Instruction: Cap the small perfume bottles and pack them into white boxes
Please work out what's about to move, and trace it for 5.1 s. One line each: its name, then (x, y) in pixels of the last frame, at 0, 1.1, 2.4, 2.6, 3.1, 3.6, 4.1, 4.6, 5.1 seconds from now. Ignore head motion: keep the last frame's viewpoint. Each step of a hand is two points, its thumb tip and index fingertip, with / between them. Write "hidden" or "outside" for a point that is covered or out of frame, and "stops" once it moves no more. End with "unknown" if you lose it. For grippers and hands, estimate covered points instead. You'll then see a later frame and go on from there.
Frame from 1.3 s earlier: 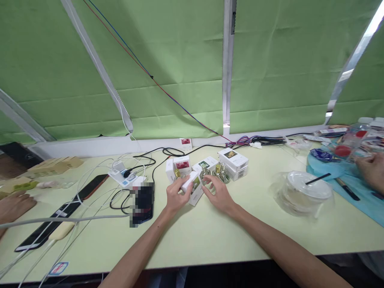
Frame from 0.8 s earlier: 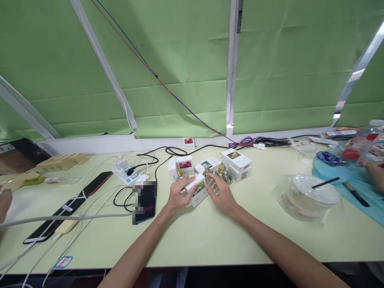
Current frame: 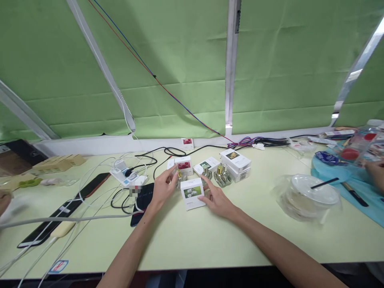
white box with green floral picture: (193, 194) (197, 187) (192, 179) (193, 179) (192, 178) (186, 171) stops
glass perfume bottle with gold cap: (180, 179) (178, 197) (194, 194) (194, 195) (199, 196) stops
left hand: (178, 173)/(178, 166) (179, 185)/(177, 190) (186, 179)/(187, 172) (191, 182)/(193, 171) (195, 183)/(193, 172) (192, 176)/(187, 164) (192, 177)/(193, 168) (191, 179)/(197, 169) (190, 179)/(196, 170)
right hand: (200, 197)/(200, 175) (203, 190)/(205, 171) (203, 187)/(201, 178) (195, 196)/(198, 191) (198, 201)/(199, 195) (198, 201)/(201, 197) (198, 201)/(201, 197) (199, 201)/(201, 197) (199, 200)/(200, 193)

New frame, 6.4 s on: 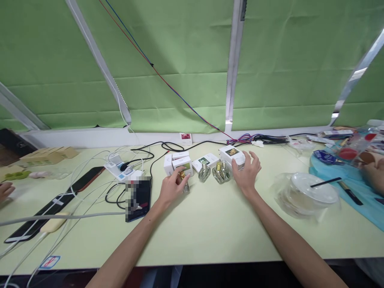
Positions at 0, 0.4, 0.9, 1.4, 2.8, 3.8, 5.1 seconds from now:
white box with yellow floral picture: (234, 155) (234, 156) (231, 151) (210, 162) (202, 183) stops
left hand: (187, 175)/(185, 170) (185, 182)/(187, 172) (189, 178)/(188, 171) (188, 178)/(189, 172) (191, 183)/(190, 174) (198, 187)/(199, 172) (206, 196)/(199, 169)
right hand: (235, 159)/(242, 152) (232, 163)/(239, 153) (231, 161)/(241, 151) (214, 175)/(221, 161) (202, 200)/(203, 168) (201, 196)/(200, 172) (204, 195)/(204, 175)

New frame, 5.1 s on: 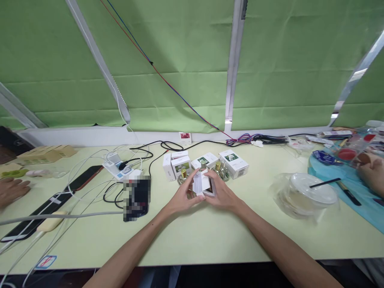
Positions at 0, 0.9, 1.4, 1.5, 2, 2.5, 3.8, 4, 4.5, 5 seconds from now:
left hand: (205, 196)/(198, 169) (204, 197)/(195, 167) (204, 200)/(197, 169) (204, 201)/(198, 170) (204, 203)/(201, 174) (205, 203)/(202, 176) (205, 201)/(200, 174) (198, 193)/(197, 176) (182, 181)/(183, 169) (187, 182)/(185, 169)
right hand: (202, 195)/(203, 175) (204, 195)/(210, 175) (203, 201)/(210, 176) (204, 201)/(209, 176) (205, 202)/(208, 178) (205, 200)/(210, 178) (206, 198)/(211, 177) stops

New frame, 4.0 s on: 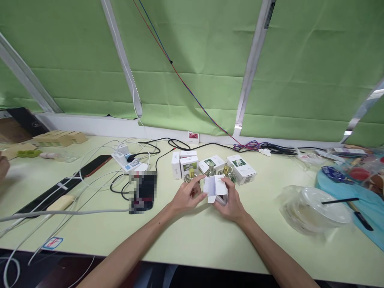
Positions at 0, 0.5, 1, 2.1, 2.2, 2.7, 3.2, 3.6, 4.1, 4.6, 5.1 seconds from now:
left hand: (205, 193)/(205, 176) (189, 180)/(192, 168) (194, 181)/(193, 168) (197, 183)/(197, 168) (197, 183)/(197, 168) (198, 184)/(197, 168) (197, 179)/(191, 165) (198, 181)/(186, 167) (201, 184)/(190, 168) (201, 181)/(189, 168) (197, 175)/(185, 167)
right hand: (214, 198)/(221, 180) (213, 197)/(222, 179) (213, 196)/(222, 178) (213, 196)/(220, 179) (212, 196)/(220, 179) (211, 197)/(219, 179) (211, 198)/(216, 179) (209, 198)/(214, 179) (209, 197)/(213, 179) (208, 197)/(213, 179) (207, 198)/(210, 180)

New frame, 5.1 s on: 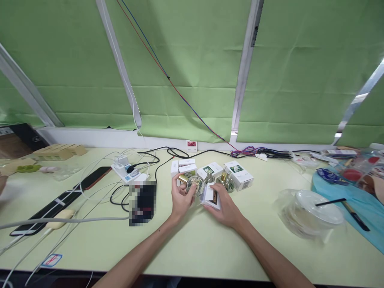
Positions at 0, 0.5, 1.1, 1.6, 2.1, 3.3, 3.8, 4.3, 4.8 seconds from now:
glass perfume bottle with gold cap: (194, 186) (195, 186) (195, 187) (196, 187) (196, 187) (198, 190) (200, 190) stops
left hand: (196, 183)/(184, 176) (200, 184)/(187, 176) (201, 185)/(190, 176) (201, 186)/(191, 176) (202, 187)/(192, 176) (200, 184)/(194, 181) (199, 183)/(197, 182) (197, 182)/(197, 181) (197, 185)/(194, 186)

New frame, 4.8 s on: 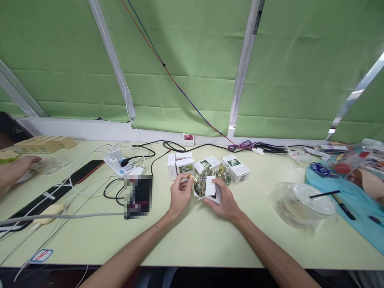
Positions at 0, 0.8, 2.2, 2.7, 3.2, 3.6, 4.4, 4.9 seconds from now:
left hand: (194, 179)/(191, 180) (193, 181)/(191, 182) (196, 184)/(195, 180) (195, 179)/(192, 180) (197, 181)/(193, 182) (197, 182)/(193, 183) (202, 184)/(197, 186) (203, 185)/(197, 188)

